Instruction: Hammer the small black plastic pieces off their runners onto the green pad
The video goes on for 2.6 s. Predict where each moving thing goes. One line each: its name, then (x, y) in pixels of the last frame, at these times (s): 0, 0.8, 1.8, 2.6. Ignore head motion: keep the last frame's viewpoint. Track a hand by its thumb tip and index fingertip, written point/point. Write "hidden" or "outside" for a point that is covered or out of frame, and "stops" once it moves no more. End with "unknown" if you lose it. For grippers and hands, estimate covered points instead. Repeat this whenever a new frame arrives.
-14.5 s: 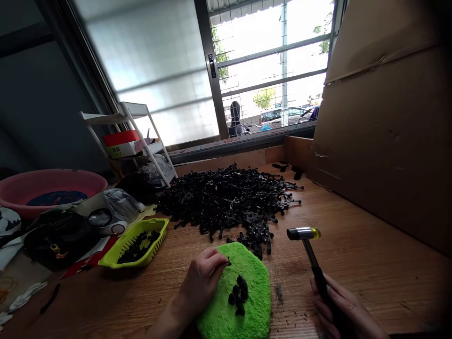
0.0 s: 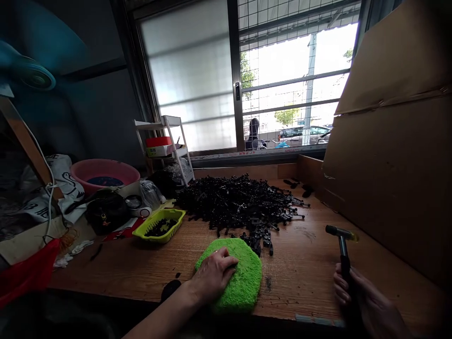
left hand: (235, 269)/(242, 265) (221, 268)/(219, 272) (237, 265)/(236, 265) (271, 237)/(264, 233)

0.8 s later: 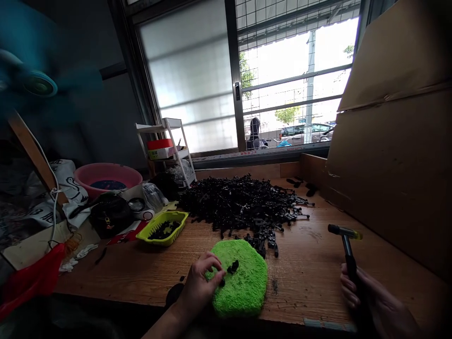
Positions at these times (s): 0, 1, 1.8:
left hand: (226, 271)/(225, 275) (242, 267)/(241, 267) (276, 238)/(269, 233)

